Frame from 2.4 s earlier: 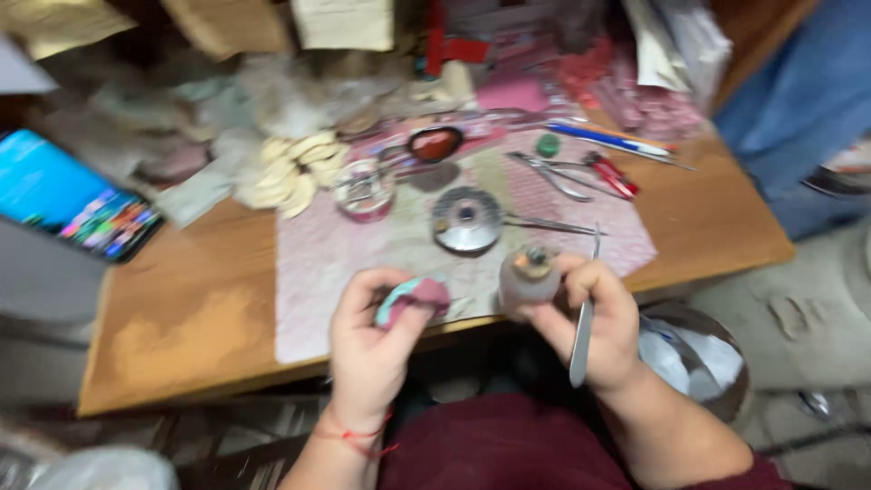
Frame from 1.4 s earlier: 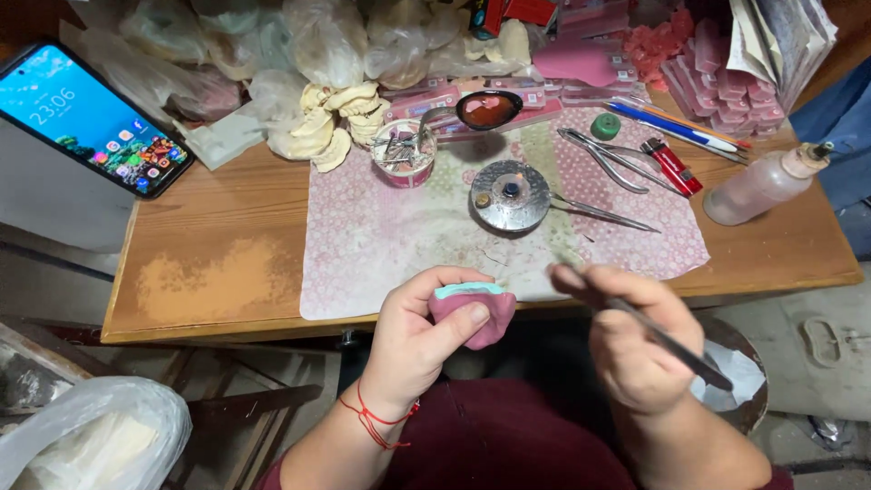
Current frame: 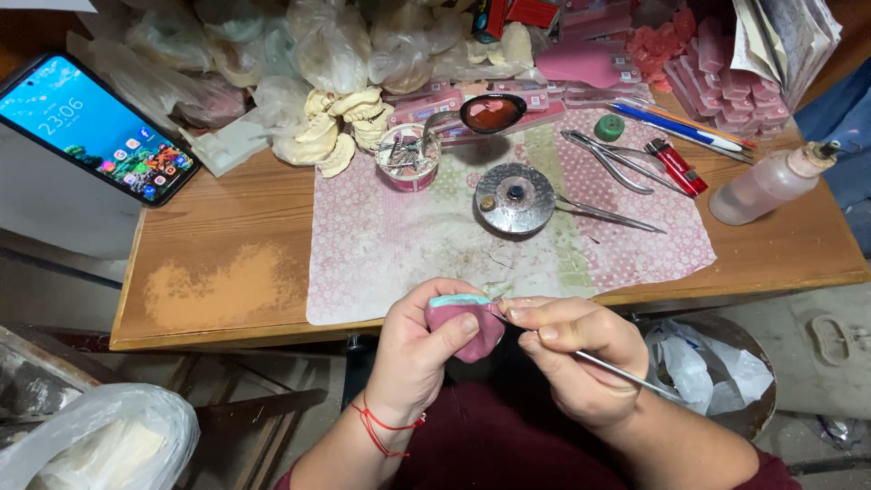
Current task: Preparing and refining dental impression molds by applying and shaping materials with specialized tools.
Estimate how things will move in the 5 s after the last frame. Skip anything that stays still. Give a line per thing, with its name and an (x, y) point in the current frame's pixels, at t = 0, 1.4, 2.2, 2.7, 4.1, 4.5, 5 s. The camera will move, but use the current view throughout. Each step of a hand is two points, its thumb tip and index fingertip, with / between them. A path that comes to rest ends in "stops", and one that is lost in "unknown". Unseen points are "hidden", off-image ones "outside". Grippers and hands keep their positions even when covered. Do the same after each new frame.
metal scalpel: (592, 358) (565, 383) (578, 392) (582, 413) (578, 412) (594, 396) (590, 394)
left hand: (476, 321)/(474, 297) (457, 315)/(453, 299) (456, 324)/(448, 296) (464, 339)/(445, 316) (470, 340)/(461, 307) (469, 335)/(456, 301) (476, 340)/(460, 309)
right hand: (526, 346)/(545, 344) (512, 356)/(529, 359) (518, 364)/(534, 365) (513, 378)/(536, 380) (524, 384)/(539, 384) (529, 374)/(551, 371) (525, 371)/(546, 367)

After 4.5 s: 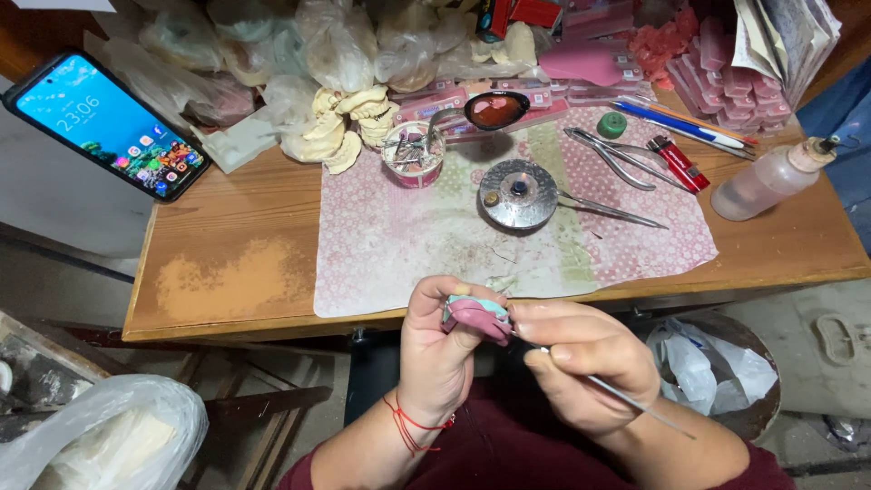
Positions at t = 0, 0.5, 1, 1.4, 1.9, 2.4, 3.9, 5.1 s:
pink wax and teal dental mold: (478, 320) (478, 323) (473, 324) (475, 329) (474, 331) (477, 329) (431, 330) (461, 285)
metal scalpel: (599, 384) (595, 381) (584, 381) (593, 396) (591, 396) (589, 395) (763, 357) (819, 281)
left hand: (475, 326)/(463, 294) (483, 331)/(467, 302) (480, 330)/(464, 304) (480, 336)/(464, 307) (484, 335)/(464, 312) (480, 336)/(467, 308) (442, 332)/(444, 304) (466, 292)/(450, 249)
right hand: (534, 363)/(556, 359) (530, 360)/(552, 355) (524, 356)/(545, 358) (532, 370)/(549, 370) (526, 372)/(546, 368) (528, 367)/(547, 367) (721, 323)/(747, 333) (770, 236)/(848, 252)

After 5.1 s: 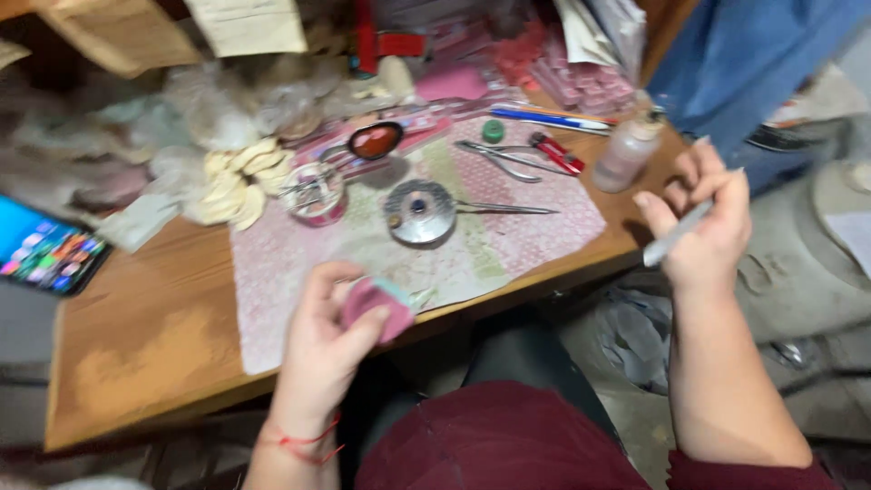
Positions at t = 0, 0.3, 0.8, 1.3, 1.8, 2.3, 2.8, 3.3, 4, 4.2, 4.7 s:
pink wax and teal dental mold: (378, 308) (388, 299) (383, 277) (378, 283) (380, 286) (388, 306) (388, 341) (414, 340) (419, 348) (398, 339) (392, 328)
metal scalpel: (685, 229) (647, 196) (510, 319) (498, 326) (504, 330) (566, 285) (663, 206) (549, 342) (511, 321) (524, 310) (504, 361)
plastic squeeze bottle alcohol torch: (629, 147) (616, 157) (450, 288) (432, 297) (438, 299) (511, 247) (634, 166) (598, 171) stops
left hand: (385, 313)/(362, 277) (394, 301)/(384, 280) (386, 302)/(368, 274) (385, 310)/(360, 288) (387, 313)/(358, 298) (380, 320)/(365, 273) (376, 311)/(395, 306) (418, 330)/(431, 313) (423, 339)/(420, 319) (406, 330)/(400, 311) (400, 327)/(386, 310)
right hand: (640, 199)/(697, 200) (601, 167)/(652, 174) (452, 323)/(501, 304) (442, 322)/(489, 312) (445, 323)/(496, 315) (513, 272)/(555, 268) (622, 177)/(669, 186) (495, 313)/(536, 317) (470, 309)/(482, 293) (500, 292)/(457, 281) (450, 355)/(458, 345)

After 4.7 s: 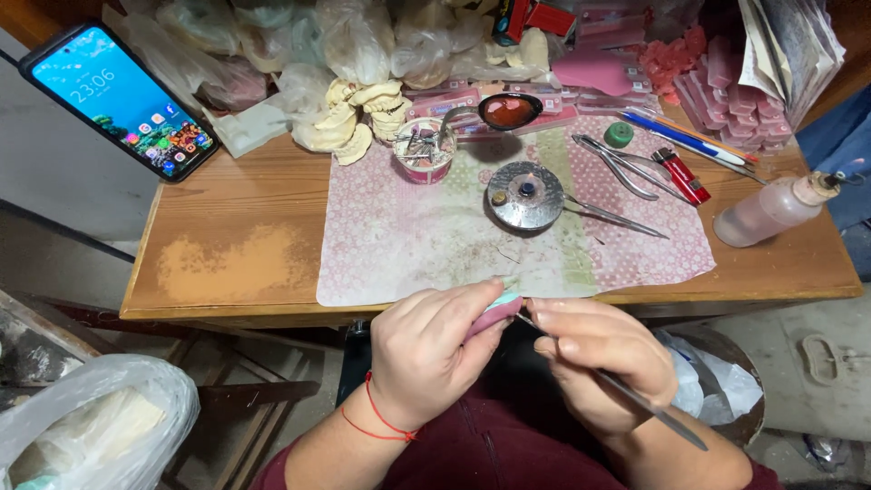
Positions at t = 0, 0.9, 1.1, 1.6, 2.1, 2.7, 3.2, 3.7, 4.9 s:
pink wax and teal dental mold: (497, 310) (483, 315) (484, 321) (493, 325) (492, 324) (489, 327) (488, 325) (496, 323) (501, 339)
metal scalpel: (610, 380) (589, 368) (587, 371) (590, 359) (582, 365) (578, 367) (576, 369) (582, 323) (858, 377)
left hand: (505, 312)/(496, 291) (496, 319)/(489, 297) (497, 323)/(486, 296) (501, 315)/(494, 300) (499, 313)/(491, 298) (494, 317)/(489, 301) (489, 315)/(483, 297) (501, 311)/(500, 295) (500, 312)/(508, 305)
right hand: (544, 355)/(564, 349) (524, 342)/(543, 350) (527, 343)/(546, 347) (534, 344)/(556, 340) (524, 340)/(545, 342) (521, 342)/(541, 346) (518, 341)/(537, 347) (519, 301)/(525, 290) (833, 315)/(868, 336)

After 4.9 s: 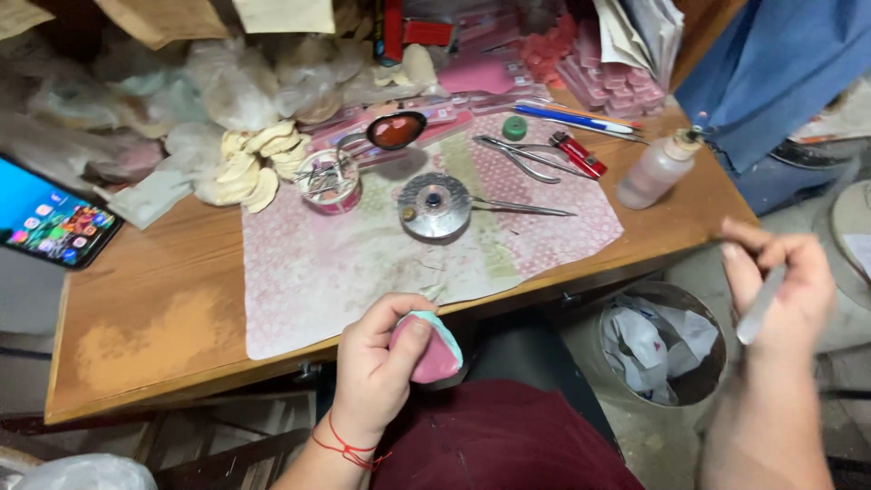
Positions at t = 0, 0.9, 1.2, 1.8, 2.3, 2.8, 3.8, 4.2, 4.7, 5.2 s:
pink wax and teal dental mold: (430, 347) (419, 274) (418, 276) (412, 274) (414, 273) (417, 274) (429, 312) (425, 315) (432, 306) (427, 305)
metal scalpel: (764, 299) (534, 329) (528, 334) (519, 329) (523, 326) (524, 332) (684, 217) (681, 208) (570, 302) (502, 333)
plastic squeeze bottle alcohol torch: (659, 169) (483, 289) (475, 294) (467, 291) (470, 289) (466, 298) (659, 174) (655, 171) (605, 183) (605, 183)
left hand: (422, 321)/(432, 312) (413, 311)/(401, 255) (413, 313)/(397, 256) (406, 312)/(384, 254) (412, 311)/(387, 255) (411, 311)/(392, 255) (423, 323)/(421, 278) (421, 320)/(419, 281) (414, 305)/(423, 279) (419, 311)/(424, 277)
right hand: (731, 248)/(763, 261) (478, 329)/(528, 303) (472, 330)/(523, 310) (465, 320)/(514, 308) (468, 315)/(515, 308) (465, 332)/(516, 315) (636, 183)/(691, 192) (636, 182)/(689, 185) (545, 284)/(549, 262) (451, 314)/(476, 313)

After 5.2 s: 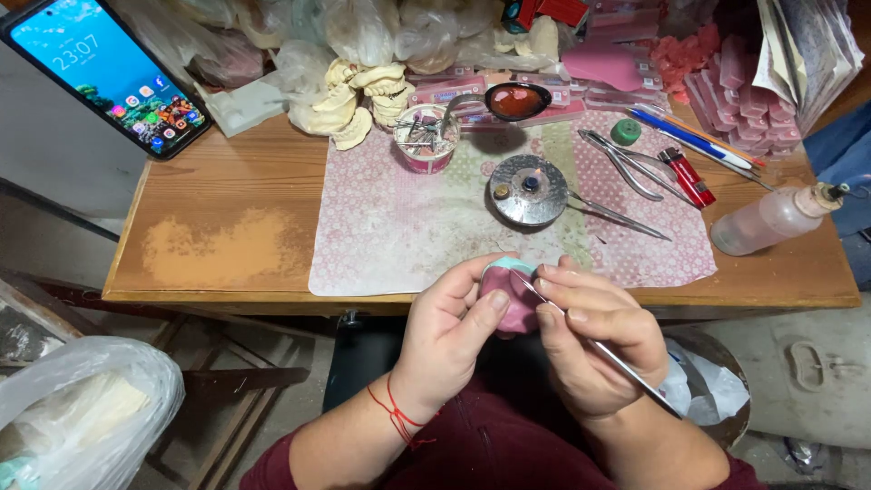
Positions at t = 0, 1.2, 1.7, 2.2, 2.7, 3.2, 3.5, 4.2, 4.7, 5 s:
pink wax and teal dental mold: (512, 294) (510, 298) (508, 297) (510, 300) (509, 300) (506, 299) (503, 298) (497, 297) (491, 292) (490, 292)
left hand: (505, 299)/(513, 265) (505, 302)/(512, 263) (501, 300)/(510, 265) (505, 303)/(513, 268) (504, 303)/(511, 269) (501, 300)/(506, 266) (499, 299)/(503, 265) (493, 295)/(500, 267) (485, 293)/(493, 260) (491, 295)/(498, 257)
right hand: (542, 311)/(576, 318) (544, 322)/(571, 324) (543, 321)/(572, 325) (547, 322)/(574, 330) (546, 323)/(573, 334) (538, 322)/(565, 336) (538, 320)/(564, 340) (532, 326)/(560, 347) (529, 328)/(557, 339) (528, 320)/(544, 333)

